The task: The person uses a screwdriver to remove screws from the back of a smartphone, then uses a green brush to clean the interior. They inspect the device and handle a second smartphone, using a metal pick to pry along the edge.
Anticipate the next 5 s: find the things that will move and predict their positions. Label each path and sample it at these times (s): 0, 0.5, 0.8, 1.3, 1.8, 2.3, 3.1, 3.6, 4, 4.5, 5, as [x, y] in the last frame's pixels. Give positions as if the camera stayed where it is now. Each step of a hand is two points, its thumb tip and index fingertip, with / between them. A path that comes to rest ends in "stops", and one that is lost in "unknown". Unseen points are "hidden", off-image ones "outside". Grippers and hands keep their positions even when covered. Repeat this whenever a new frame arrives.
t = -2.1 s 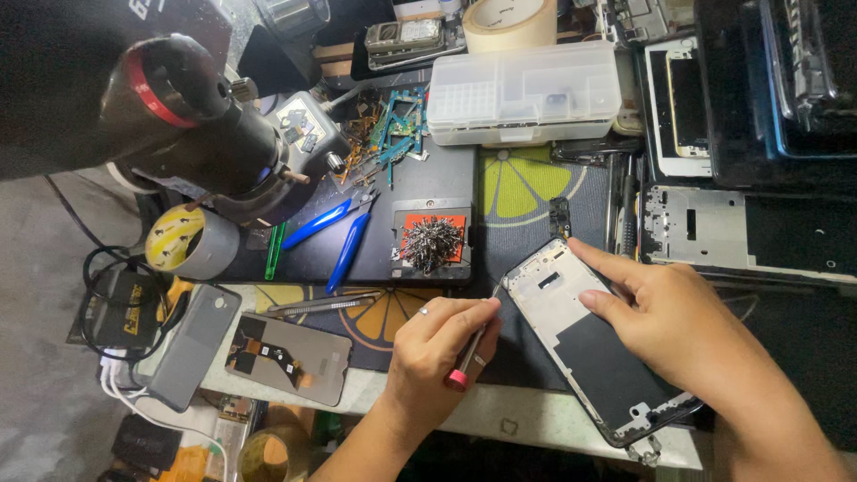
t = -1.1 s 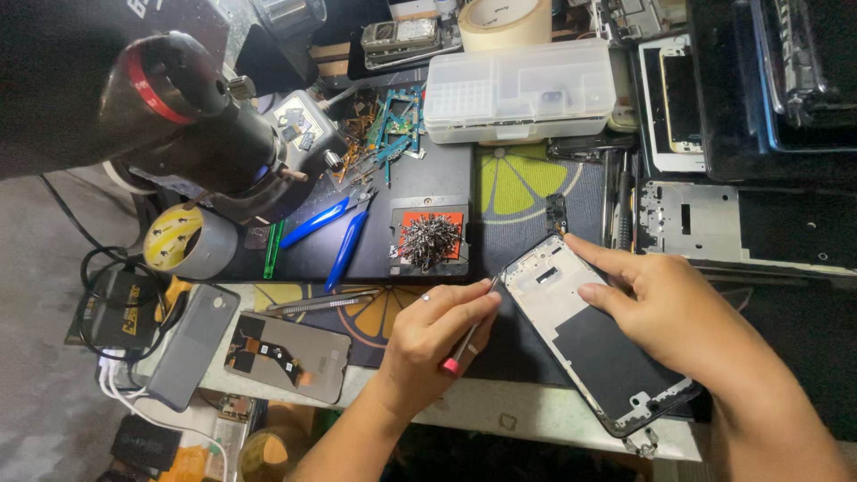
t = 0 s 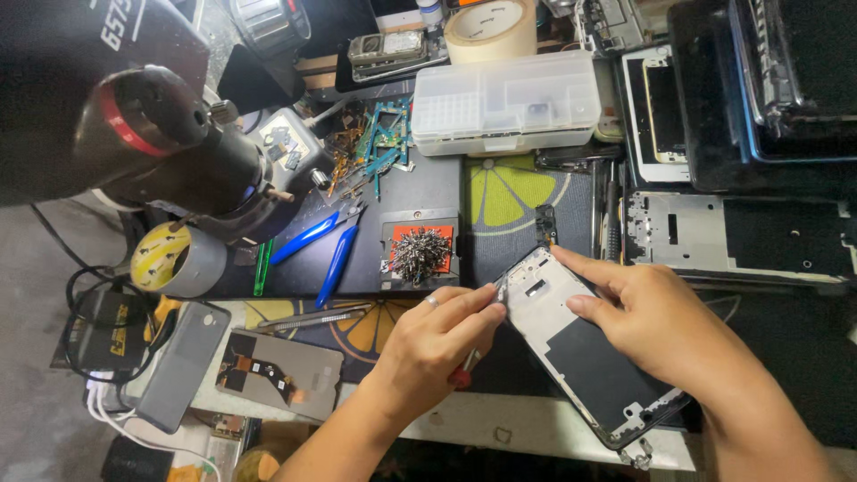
smartphone body with exposed silver and black frame: [589, 345] [593, 345] [589, 349] [586, 351] [586, 349] [586, 347] [569, 324] [564, 298] [553, 287] [560, 295] [555, 278]
precision screwdriver with red cap: [475, 348] [496, 328] [515, 322] [506, 322] [514, 320] [512, 321] [510, 304] [537, 329] [554, 370] [512, 312] [525, 330]
left hand: [474, 348]/[499, 301] [493, 331]/[514, 292] [516, 314]/[533, 281] [524, 306]/[530, 288] [521, 311]/[526, 286] [534, 316]/[538, 291] [524, 298]/[527, 271] [537, 324]/[554, 289] [558, 347]/[574, 319] [547, 312]/[552, 293] [549, 314]/[552, 302]
right hand: [567, 304]/[559, 254] [562, 302]/[555, 245] [562, 305]/[559, 257] [564, 313]/[565, 269] [561, 308]/[560, 258] [565, 307]/[560, 255] [561, 322]/[556, 228] [571, 336]/[553, 234] [572, 332]/[554, 236] [563, 334]/[549, 236] [621, 225]/[550, 232]

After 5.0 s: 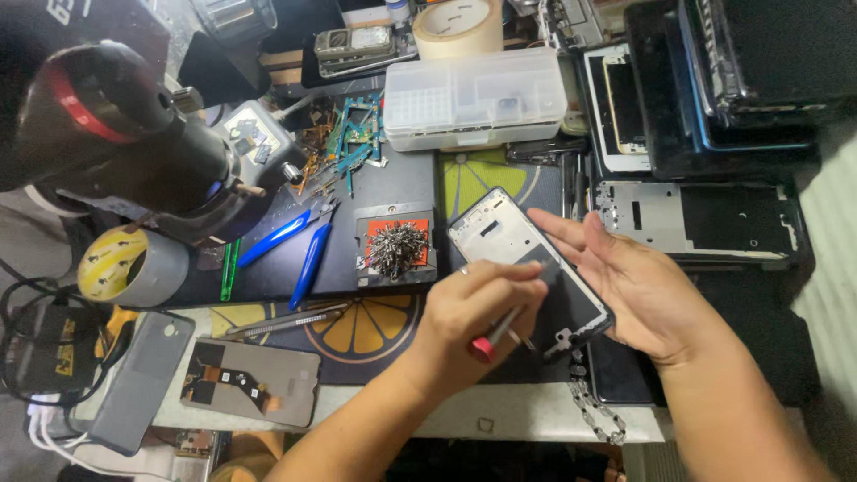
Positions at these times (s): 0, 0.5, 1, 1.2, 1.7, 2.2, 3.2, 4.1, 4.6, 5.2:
smartphone body with exposed silver and black frame: [533, 268] [523, 262] [524, 263] [520, 262] [516, 269] [510, 261] [519, 248] [519, 250] [520, 250] [525, 269]
precision screwdriver with red cap: [508, 319] [510, 329] [547, 386] [546, 385] [526, 369] [517, 334] [508, 380] [509, 370] [528, 377] [470, 296]
left hand: [530, 302]/[533, 289] [546, 318]/[547, 300] [576, 376]/[588, 355] [574, 379]/[585, 358] [561, 366]/[568, 348] [554, 322]/[555, 304] [547, 366]/[552, 357] [556, 358]/[553, 348] [571, 364]/[581, 349] [510, 266]/[503, 257]
right hand: [594, 213]/[526, 224] [558, 237]/[521, 214] [557, 236]/[520, 213] [551, 255]/[520, 212] [543, 261]/[510, 215] [543, 257]/[507, 214] [554, 245]/[528, 193] [555, 248]/[525, 197] [560, 246]/[528, 196] [550, 274]/[530, 212]

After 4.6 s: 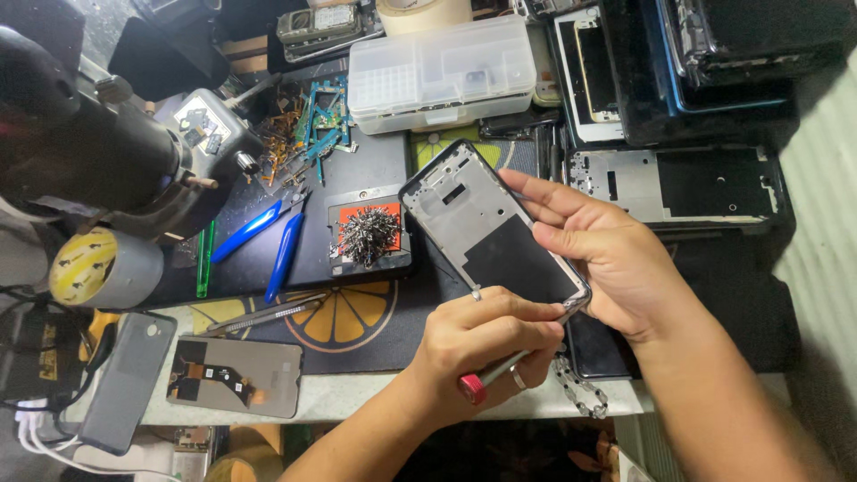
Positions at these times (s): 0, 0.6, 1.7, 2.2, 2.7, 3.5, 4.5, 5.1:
smartphone body with exposed silver and black frame: [495, 234] [503, 254] [518, 243] [519, 233] [510, 234] [525, 204] [502, 198] [500, 204]
precision screwdriver with red cap: [506, 363] [442, 285] [426, 279] [465, 320] [436, 268] [495, 359] [481, 349] [481, 336]
left hand: [550, 347]/[556, 331] [481, 252]/[472, 243] [437, 267]/[432, 236] [464, 318]/[467, 265] [442, 258]/[443, 230] [505, 346]/[510, 312] [506, 334]/[500, 318] [506, 329]/[498, 313]
right hand: [534, 227]/[500, 178] [527, 257]/[505, 195] [550, 249]/[534, 185] [546, 245]/[537, 178] [538, 248]/[525, 187] [549, 221]/[554, 150] [535, 225]/[539, 157] [528, 228]/[525, 163]

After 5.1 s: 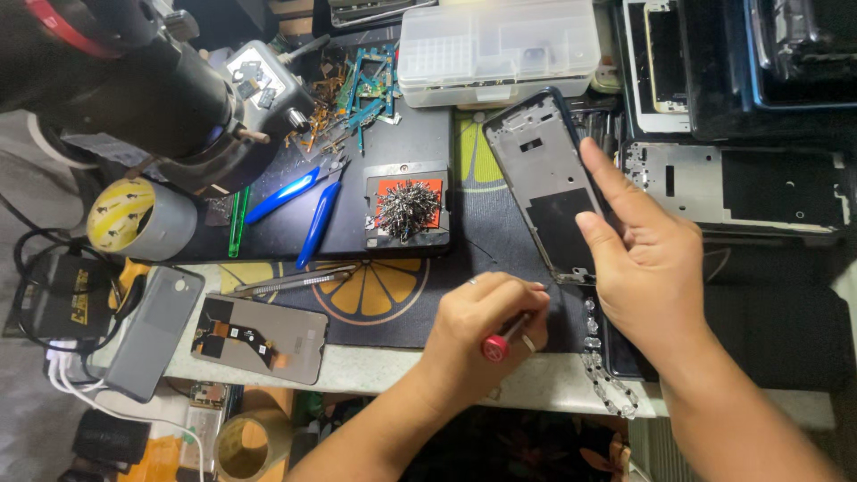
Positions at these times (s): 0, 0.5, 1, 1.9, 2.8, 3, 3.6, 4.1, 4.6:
precision screwdriver with red cap: [516, 325] [525, 336] [522, 343] [514, 339] [521, 338] [516, 332] [528, 345] [511, 325] [508, 321]
left hand: [542, 321]/[537, 303] [541, 322]/[544, 300] [539, 328]/[541, 304] [538, 326]/[539, 311] [544, 336]/[542, 314] [541, 323]/[539, 309] [552, 347]/[551, 331] [544, 316]/[537, 301] [538, 313]/[531, 299]

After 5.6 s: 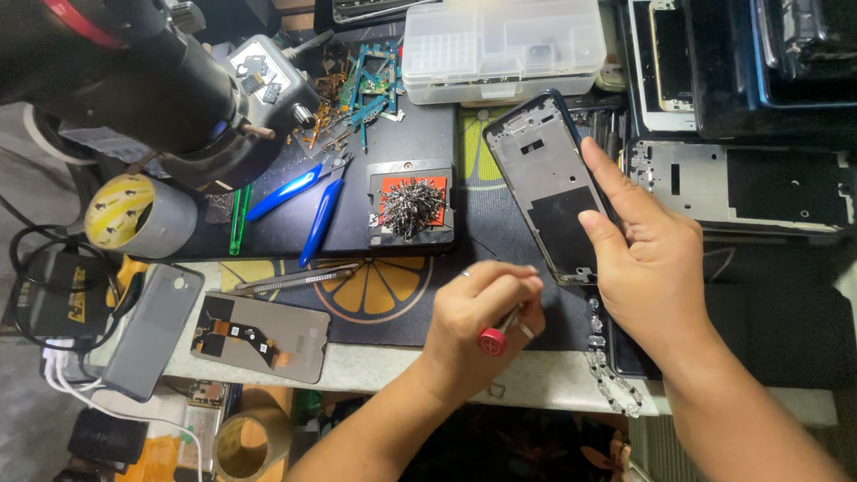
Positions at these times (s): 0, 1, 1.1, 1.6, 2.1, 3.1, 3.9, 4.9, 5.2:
smartphone body with exposed silver and black frame: [552, 189] [549, 187] [548, 187] [549, 190] [619, 151] [709, 105] [708, 110] [668, 132] [654, 138]
precision screwdriver with red cap: [509, 319] [516, 333] [516, 333] [525, 332] [503, 267] [519, 249] [518, 255] [525, 264] [523, 262]
left hand: [536, 302]/[531, 287] [541, 316]/[540, 304] [542, 316]/[541, 304] [544, 320]/[545, 303] [558, 251]/[553, 240] [567, 205]/[553, 196] [566, 202]/[551, 197] [556, 198]/[547, 201] [553, 199]/[547, 195]
right hand: [581, 215]/[589, 144] [581, 215]/[590, 141] [582, 215]/[590, 144] [579, 217]/[588, 142] [610, 199]/[629, 134] [663, 150]/[684, 78] [654, 154]/[677, 83] [628, 177]/[642, 117] [611, 184]/[621, 118]

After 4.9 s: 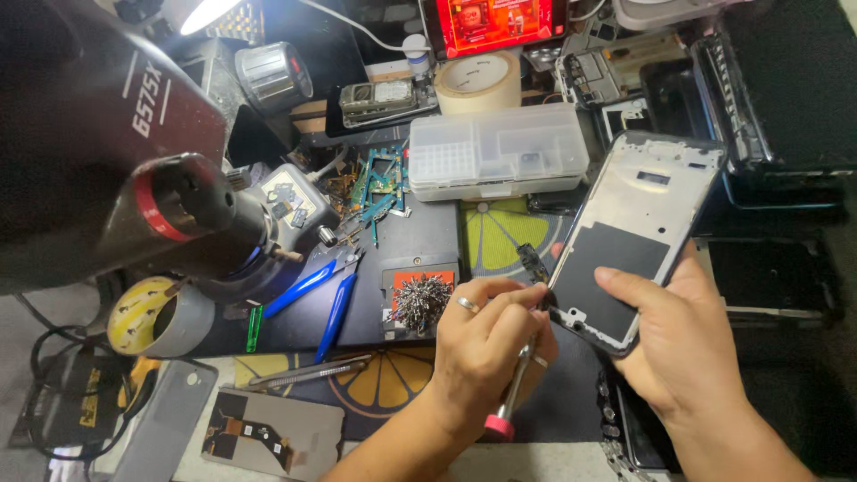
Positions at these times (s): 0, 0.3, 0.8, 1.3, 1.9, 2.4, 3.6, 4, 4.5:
smartphone body with exposed silver and black frame: [633, 241] [623, 246] [558, 276] [639, 224] [641, 227] [562, 268] [548, 289] [621, 237] [681, 210]
precision screwdriver with red cap: [520, 367] [518, 366] [487, 301] [493, 342] [502, 337] [462, 313] [443, 312] [480, 328] [523, 223]
left hand: [543, 304]/[535, 311] [540, 305]/[534, 306] [514, 257]/[504, 261] [539, 306]/[525, 305] [544, 300]/[531, 300] [507, 265]/[488, 270] [483, 252]/[463, 263] [523, 301]/[499, 305] [519, 268]/[512, 240]
right hand: [603, 279]/[611, 226] [589, 285]/[593, 226] [545, 314]/[547, 238] [610, 263]/[623, 193] [604, 264]/[617, 200] [552, 316]/[552, 244] [550, 334]/[542, 275] [597, 280]/[597, 214] [738, 196]/[655, 185]

